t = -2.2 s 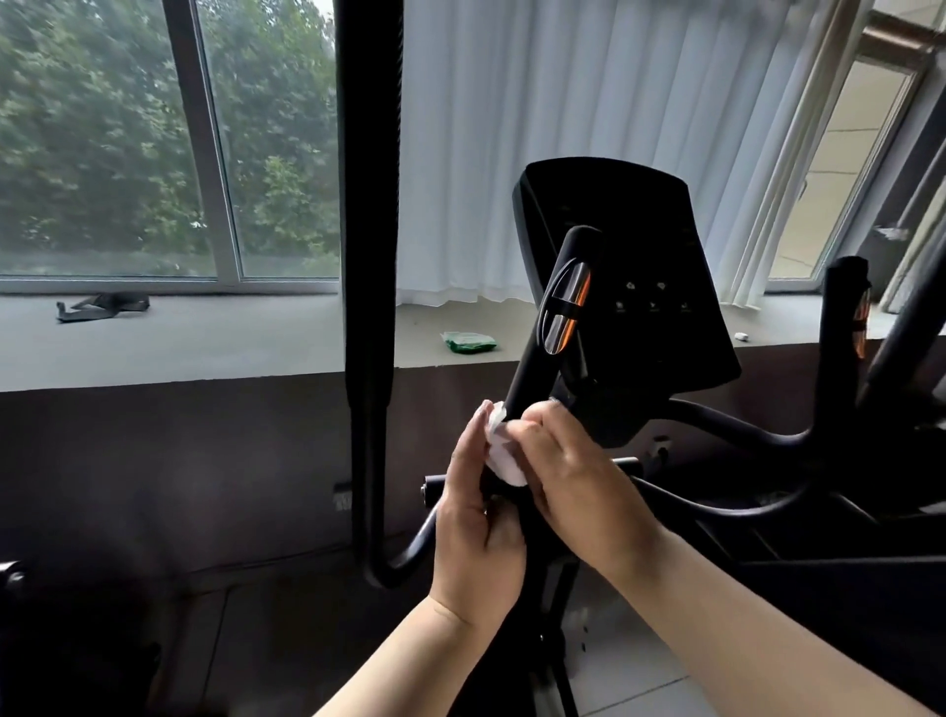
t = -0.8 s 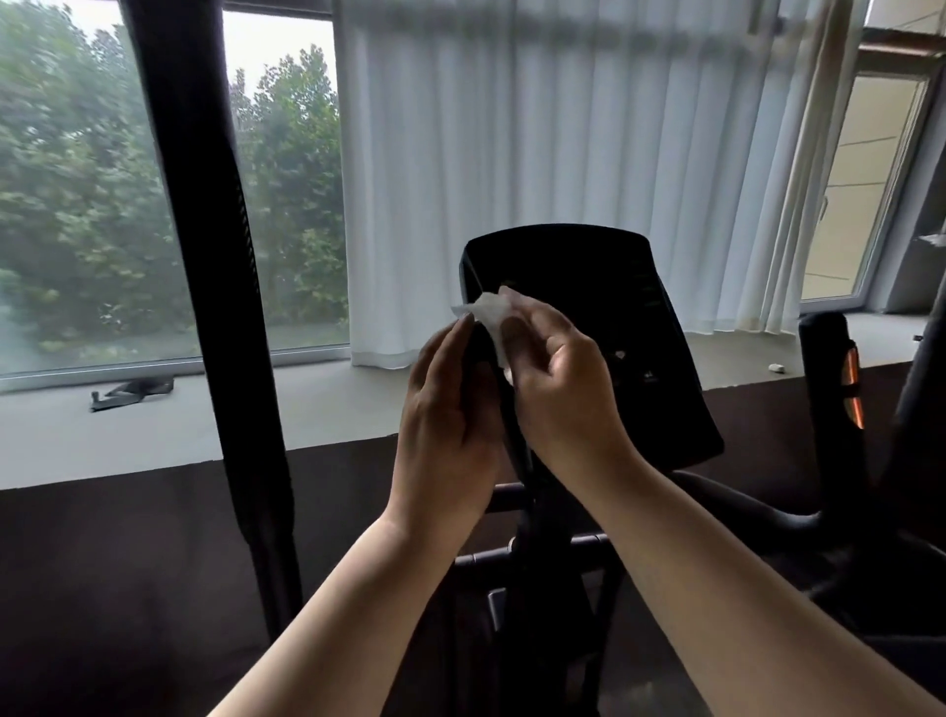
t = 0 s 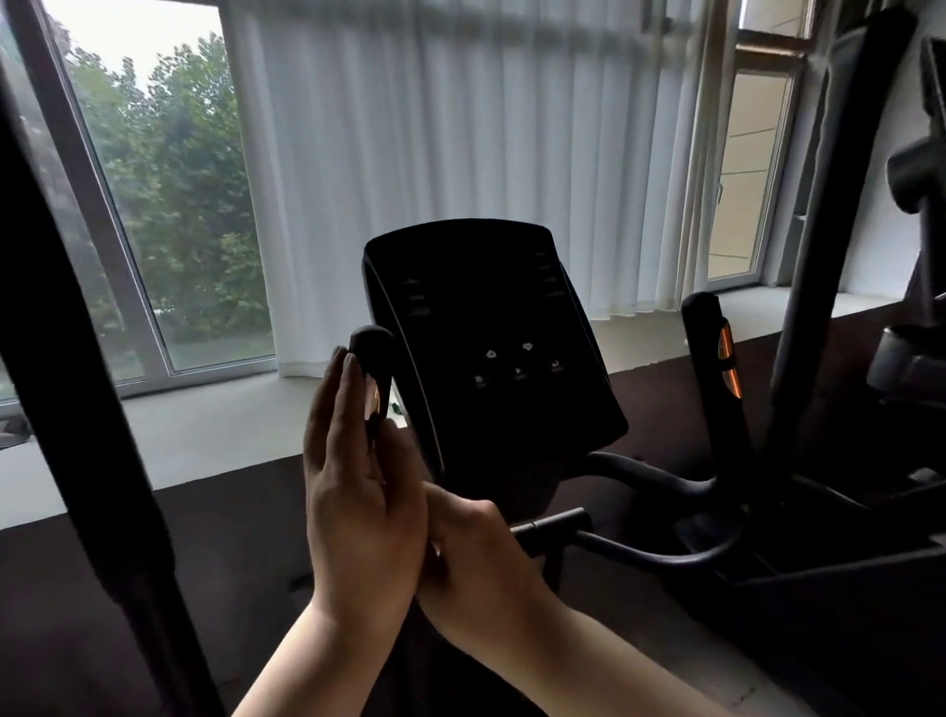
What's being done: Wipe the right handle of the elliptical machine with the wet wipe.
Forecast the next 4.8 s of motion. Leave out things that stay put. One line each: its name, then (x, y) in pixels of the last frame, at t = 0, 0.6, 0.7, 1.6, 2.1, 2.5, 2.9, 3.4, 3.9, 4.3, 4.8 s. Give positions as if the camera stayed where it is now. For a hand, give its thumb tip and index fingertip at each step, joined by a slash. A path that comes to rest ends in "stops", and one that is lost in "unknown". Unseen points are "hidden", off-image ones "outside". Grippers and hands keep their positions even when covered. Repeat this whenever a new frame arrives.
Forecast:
white wet wipe: (515, 345) (607, 360) (659, 320) (705, 284) (709, 294) (717, 300) (725, 331) (715, 305) (711, 301) (716, 295) (719, 294)
left hand: (379, 425)/(352, 360) (584, 423)/(574, 369) (634, 397)/(626, 353) (693, 303)/(679, 293) (698, 298)/(701, 279) (696, 299)/(691, 289) (693, 306)/(684, 292) (698, 305)/(700, 284) (693, 303)/(691, 288) (689, 309)/(697, 280) (695, 317)/(705, 280)
right hand: (402, 531)/(389, 532) (629, 379)/(614, 352) (693, 335)/(681, 314) (714, 301)/(700, 283) (721, 301)/(700, 307) (731, 314)/(709, 323) (740, 335)/(713, 343) (730, 318)/(707, 304) (726, 314)/(701, 298) (724, 312)/(705, 288) (729, 309)/(710, 291)

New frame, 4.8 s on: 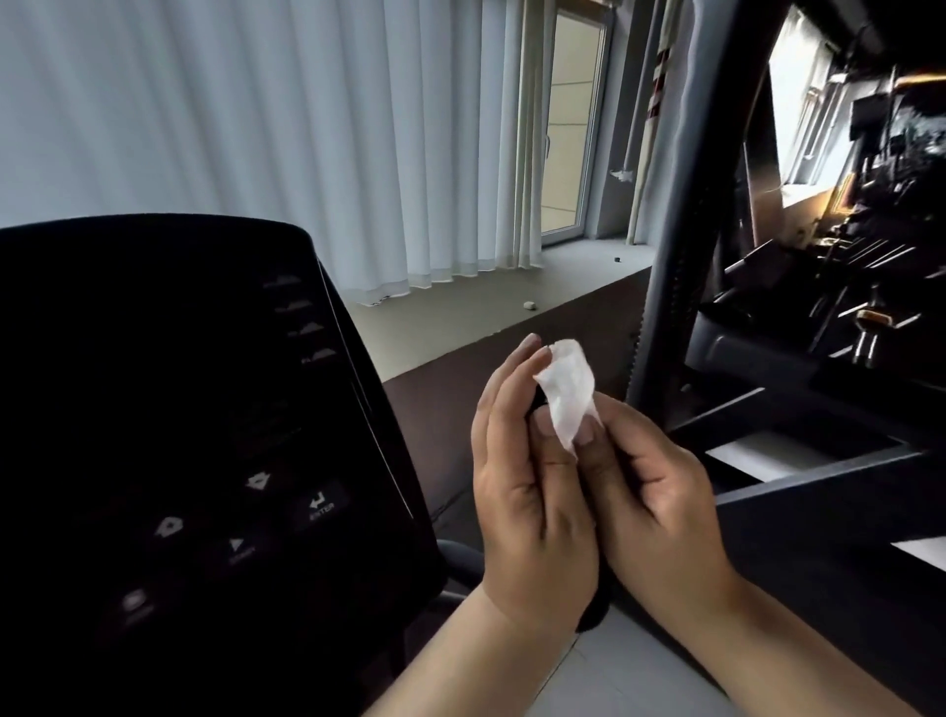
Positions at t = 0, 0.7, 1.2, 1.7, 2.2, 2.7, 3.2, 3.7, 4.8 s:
white wet wipe: (566, 389) (577, 414) (588, 464) (667, 357) (683, 312) (670, 346) (668, 361) (656, 375) (636, 411)
left hand: (532, 417)/(544, 359) (533, 431)/(503, 366) (540, 446)/(483, 376) (565, 470)/(497, 415) (685, 396)/(658, 347) (655, 367)/(624, 331) (652, 366)/(616, 335) (651, 367)/(621, 334) (664, 428)/(629, 412)
right hand: (581, 415)/(553, 385) (587, 438)/(552, 416) (602, 485)/(570, 481) (676, 381)/(676, 341) (695, 337)/(687, 297) (675, 364)/(648, 337) (659, 364)/(656, 359) (655, 377)/(638, 379) (641, 419)/(627, 423)

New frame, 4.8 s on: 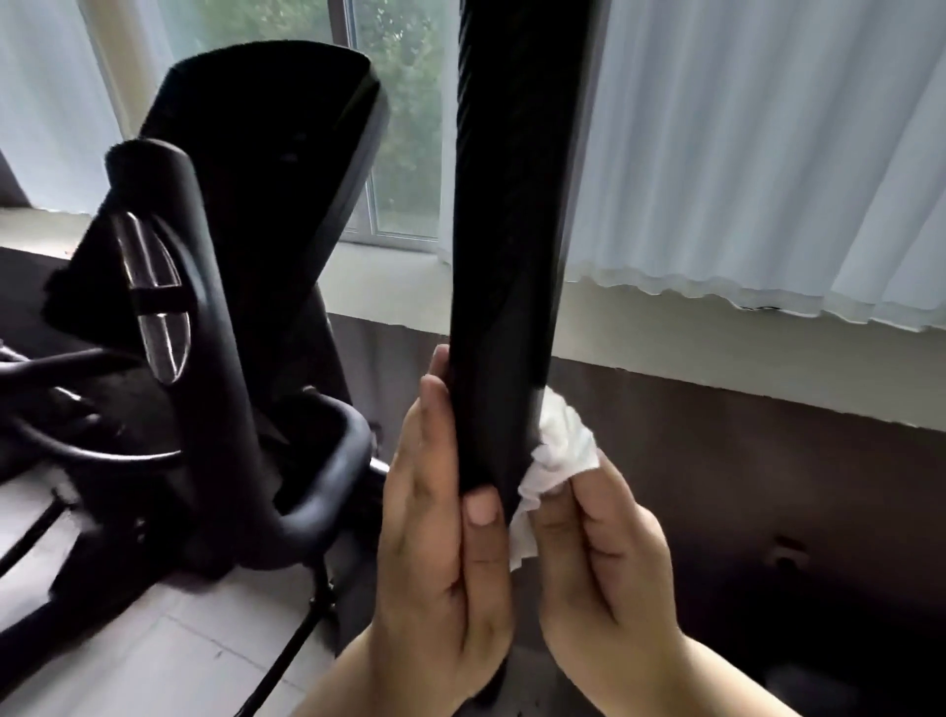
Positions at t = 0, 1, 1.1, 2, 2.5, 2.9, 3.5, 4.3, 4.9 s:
white wet wipe: (554, 455) (497, 621) (495, 607) (501, 610) (483, 621) (464, 612) (468, 660) (446, 634) (441, 586)
left hand: (473, 470)/(423, 378) (478, 613)/(411, 549) (481, 616)/(417, 549) (498, 619)/(440, 588) (480, 617)/(436, 589) (486, 612)/(438, 600) (483, 624)/(407, 675) (471, 648)/(424, 707) (472, 653)/(440, 608)
right hand: (547, 473)/(511, 450) (491, 620)/(450, 617) (486, 617)/(445, 612) (501, 623)/(470, 601) (498, 625)/(452, 559) (483, 619)/(427, 579) (483, 652)/(423, 647) (465, 596)/(408, 601) (462, 604)/(410, 617)

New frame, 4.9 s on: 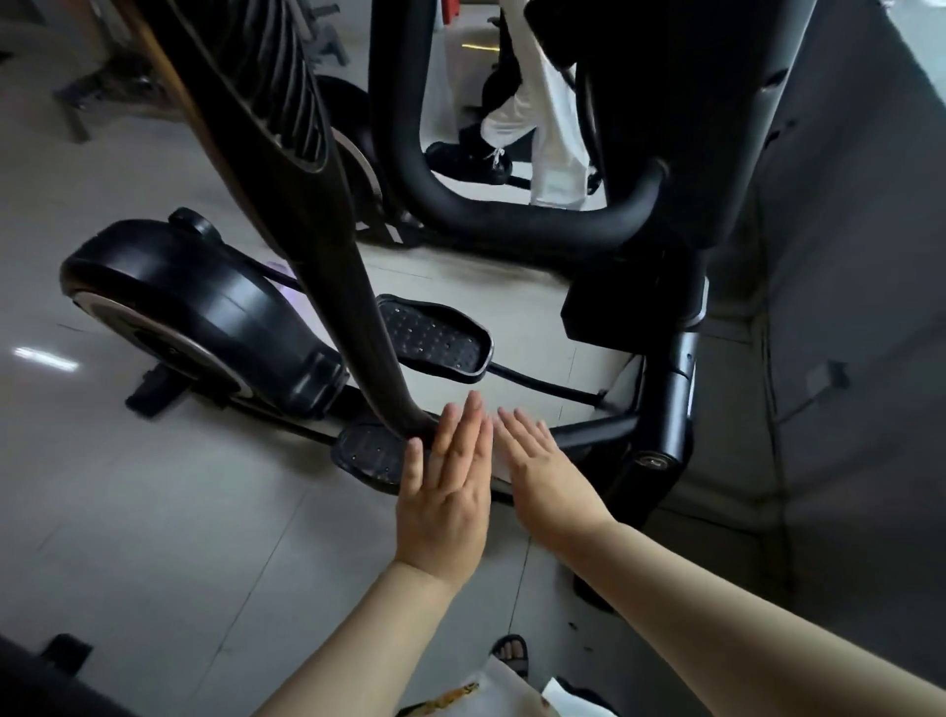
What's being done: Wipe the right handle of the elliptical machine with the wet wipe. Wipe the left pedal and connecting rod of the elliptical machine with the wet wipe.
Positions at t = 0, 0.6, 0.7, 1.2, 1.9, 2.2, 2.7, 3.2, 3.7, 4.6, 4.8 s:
white wet wipe: (541, 435) (588, 428) (584, 430) (624, 411) (703, 372) (731, 350) (821, 266) (863, 230) (826, 241) (765, 171) (759, 188)
left hand: (466, 460)/(475, 405) (534, 474)/(515, 427) (543, 477)/(526, 433) (616, 448)/(572, 415) (678, 336)/(706, 323) (682, 309)/(699, 303) (769, 258)/(778, 229) (808, 195)/(828, 190) (822, 200)/(807, 216) (749, 171)/(743, 169) (742, 176)/(737, 167)
right hand: (524, 457)/(495, 401) (625, 433)/(604, 379) (620, 436)/(599, 381) (615, 441)/(596, 393) (703, 356)/(671, 360) (748, 315)/(746, 325) (838, 225)/(808, 239) (874, 192)/(843, 228) (826, 210)/(780, 227) (771, 142)/(750, 114) (768, 170)/(744, 170)

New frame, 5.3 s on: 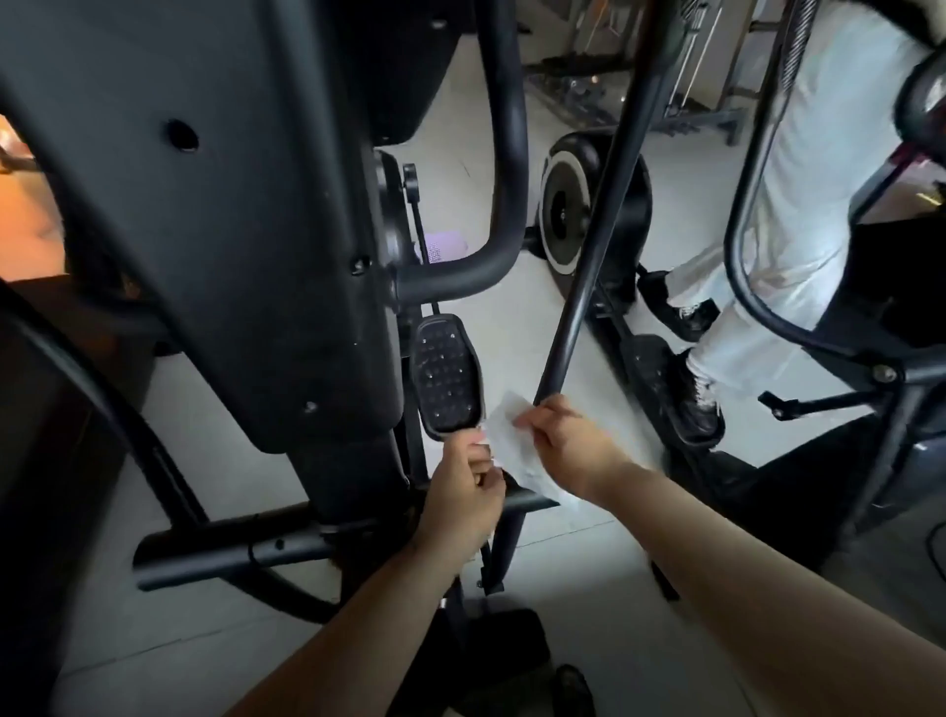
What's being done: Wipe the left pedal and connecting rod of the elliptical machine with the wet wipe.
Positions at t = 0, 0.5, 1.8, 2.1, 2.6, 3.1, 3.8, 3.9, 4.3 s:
white wet wipe: (517, 444) (536, 451) (537, 426) (534, 429) (540, 418) (544, 413) (547, 407) (549, 388) (551, 373)
left hand: (489, 467)/(489, 436) (516, 448)/(516, 441) (517, 466)/(521, 469) (521, 461)/(523, 461) (527, 442)/(519, 443) (531, 435)/(520, 422) (532, 424)/(520, 412) stops
right hand: (534, 427)/(519, 423) (530, 450)/(505, 438) (549, 416)/(514, 405) (553, 419)/(516, 415) (555, 413)/(522, 396) (561, 403)/(524, 390) (553, 412)/(525, 389) (559, 390)/(533, 371) (564, 382)/(538, 358)

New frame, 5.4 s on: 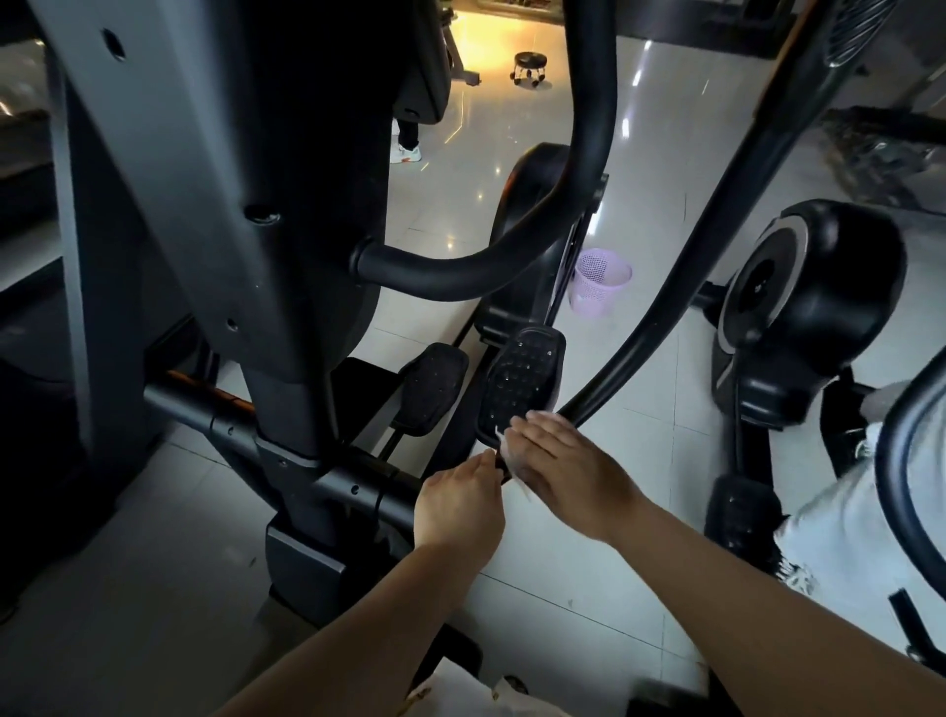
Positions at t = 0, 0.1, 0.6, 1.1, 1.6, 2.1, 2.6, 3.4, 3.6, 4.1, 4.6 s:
white wet wipe: (516, 454) (537, 429) (521, 434) (537, 431) (558, 411) (559, 407) (558, 419) (549, 418) (515, 440) (545, 422) (555, 407)
left hand: (491, 488)/(492, 475) (493, 476)/(488, 460) (493, 466)/(493, 454) (503, 458)/(503, 431) (507, 455)/(502, 433) (510, 459)/(504, 439) (511, 464)/(503, 428) (501, 463)/(494, 427) (488, 473)/(489, 429) (485, 485)/(485, 432) (492, 470)/(490, 429)
right hand: (524, 459)/(515, 431) (536, 440)/(532, 415) (521, 467)/(508, 434) (549, 444)/(534, 411) (563, 429)/(551, 398) (561, 438)/(548, 398) (536, 457)/(525, 421) (538, 444)/(541, 408) (535, 465)/(517, 427) (544, 452)/(543, 413) (556, 432)/(551, 401)

